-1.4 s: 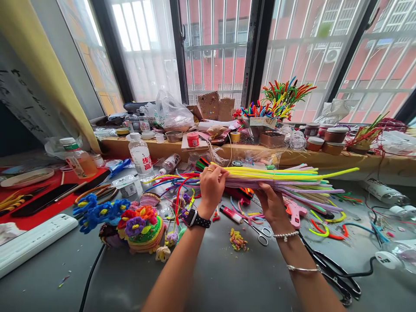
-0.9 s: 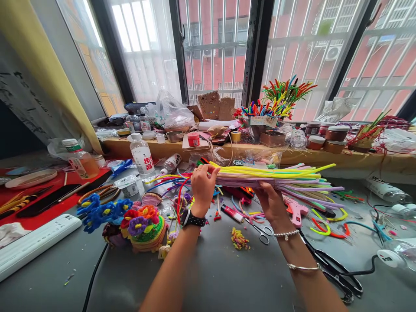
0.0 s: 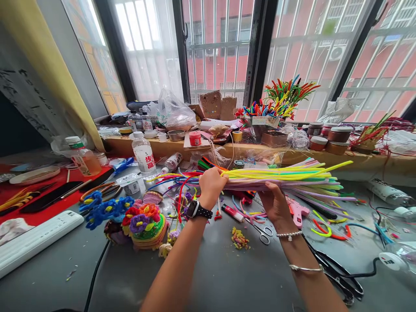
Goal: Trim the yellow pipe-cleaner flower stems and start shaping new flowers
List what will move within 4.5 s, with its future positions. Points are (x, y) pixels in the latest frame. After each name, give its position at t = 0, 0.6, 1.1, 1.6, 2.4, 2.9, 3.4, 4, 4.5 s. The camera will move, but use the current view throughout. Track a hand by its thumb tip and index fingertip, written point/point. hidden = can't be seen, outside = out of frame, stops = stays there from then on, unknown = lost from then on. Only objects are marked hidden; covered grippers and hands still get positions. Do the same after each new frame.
bundle of yellow and pastel pipe cleaners: (278, 179) (279, 181) (280, 181) (281, 181) (278, 179) (236, 181) (229, 188) (225, 182) (225, 183)
left hand: (225, 176)/(223, 176) (226, 174)/(229, 181) (227, 181)/(232, 177) (230, 183)/(231, 183) (231, 179)/(232, 185) (217, 164)/(220, 161) (214, 169)/(216, 165) (235, 180)/(243, 176) (236, 183)/(244, 176)
right hand: (265, 184)/(267, 180) (267, 180)/(274, 174) (267, 180)/(272, 174) (265, 181)/(272, 172) (269, 179)/(273, 172) (266, 186)/(260, 183) (257, 201)/(253, 190) (258, 191)/(255, 191) (254, 192)/(253, 195)

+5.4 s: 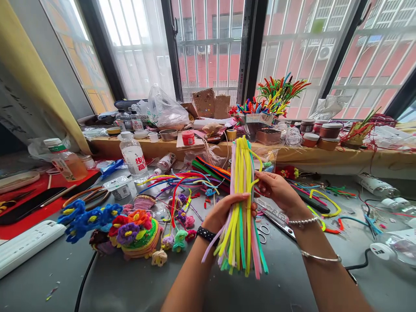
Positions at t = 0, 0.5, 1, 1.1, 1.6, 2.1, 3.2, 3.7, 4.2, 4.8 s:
bundle of yellow and pastel pipe cleaners: (242, 198) (239, 196) (241, 197) (240, 197) (237, 195) (236, 195) (234, 195) (235, 193) (225, 182) (237, 170)
left hand: (248, 197)/(252, 200) (247, 199)/(249, 201) (247, 201)/(247, 204) (247, 201)/(247, 203) (236, 199)/(237, 200) (226, 216)/(223, 203) (235, 196)/(243, 206) (239, 193)/(236, 200) (225, 173)/(230, 173) (242, 199)/(244, 189)
right hand: (257, 171)/(256, 181) (252, 152)/(255, 161) (248, 148)/(251, 150) (245, 150)/(248, 151) (244, 146)/(244, 150) (245, 141)/(245, 148) (246, 150)/(244, 147) (250, 145)/(252, 144) (229, 200)/(229, 186) (243, 183)/(240, 177)

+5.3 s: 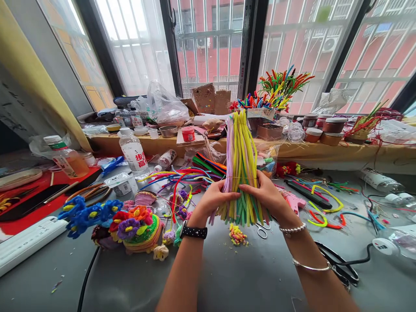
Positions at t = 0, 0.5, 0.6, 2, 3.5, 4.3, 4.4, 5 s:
bundle of yellow and pastel pipe cleaners: (241, 165) (244, 169) (243, 169) (237, 171) (232, 168) (229, 166) (228, 166) (232, 169)
left hand: (241, 196)/(240, 186) (236, 195)/(241, 187) (235, 195)/(240, 188) (234, 191)/(237, 179) (239, 186)/(236, 176) (237, 185)/(233, 175) (236, 184)/(234, 176) (235, 187)/(234, 179)
right hand: (240, 186)/(243, 174) (248, 185)/(247, 175) (249, 185)/(247, 175) (257, 187)/(247, 175) (247, 193)/(239, 186) (246, 191)/(241, 188) (249, 189)/(243, 184) (244, 193)/(240, 183)

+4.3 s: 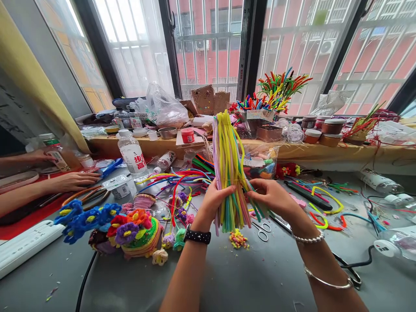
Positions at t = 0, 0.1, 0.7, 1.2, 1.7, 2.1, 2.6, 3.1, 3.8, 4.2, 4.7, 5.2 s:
bundle of yellow and pastel pipe cleaners: (229, 168) (229, 168) (232, 170) (233, 173) (231, 170) (234, 172) (236, 173) (234, 177) (234, 178) (234, 176) (233, 178) (231, 175)
left hand: (237, 187)/(233, 177) (237, 187)/(234, 177) (236, 189)/(234, 181) (237, 190)/(235, 181) (239, 190)/(238, 183) (240, 191)/(239, 183) (237, 193)/(236, 186) (237, 190)/(240, 186) (240, 189)/(241, 182) (237, 194)/(239, 185) (237, 190)/(239, 183) (237, 185)/(238, 179)
right hand: (246, 193)/(241, 190) (249, 191)/(243, 185) (244, 195)/(240, 185) (242, 196)/(239, 185) (241, 192)/(239, 183) (240, 199)/(238, 185) (249, 196)/(245, 185) (244, 201)/(238, 187) (242, 201)/(235, 187) (243, 201)/(238, 188) (240, 201)/(232, 188) (242, 199)/(232, 191)

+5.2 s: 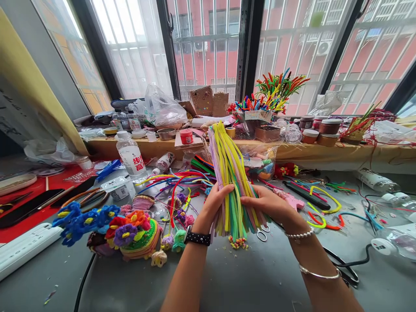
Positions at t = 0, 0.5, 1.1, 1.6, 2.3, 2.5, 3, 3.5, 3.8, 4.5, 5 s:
bundle of yellow and pastel pipe cleaners: (229, 175) (231, 174) (227, 170) (227, 170) (230, 171) (229, 171) (230, 173) (233, 175) (229, 174) (243, 164) (252, 157)
left hand: (235, 185)/(236, 180) (241, 192)/(240, 184) (239, 190)/(239, 182) (238, 190)/(239, 182) (235, 192)/(235, 184) (237, 193)/(238, 186) (238, 194)/(237, 185) (237, 194)/(238, 185) (240, 189)/(242, 182) (239, 186)/(241, 185) (242, 190)/(241, 187)
right hand: (240, 200)/(231, 191) (250, 197)/(246, 199) (244, 197)/(243, 196) (244, 196)/(244, 193) (249, 197)/(240, 193) (255, 196)/(247, 191) (243, 198)/(239, 194) (249, 197)/(242, 191) (238, 202)/(232, 191) (238, 193)/(239, 178) (246, 184)/(250, 174)

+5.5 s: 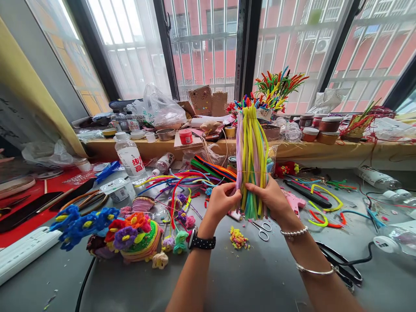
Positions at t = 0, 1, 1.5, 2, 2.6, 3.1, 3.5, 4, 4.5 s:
bundle of yellow and pastel pipe cleaners: (251, 161) (247, 162) (248, 162) (255, 162) (259, 164) (234, 166) (224, 168) (215, 170) (222, 172)
left hand: (241, 192)/(246, 190) (236, 191)/(239, 198) (238, 188)/(240, 185) (241, 183)/(245, 198) (189, 201)/(190, 199) (246, 183)/(239, 173) (232, 183)/(228, 176) (234, 186)/(223, 174) (235, 189)/(229, 177)
right hand: (247, 184)/(251, 175) (243, 187)/(248, 175) (247, 185)/(249, 175) (257, 182)/(255, 176) (258, 181)/(256, 174) (238, 193)/(236, 176) (240, 192)/(237, 182) (230, 200)/(227, 186) (241, 198)/(238, 180)

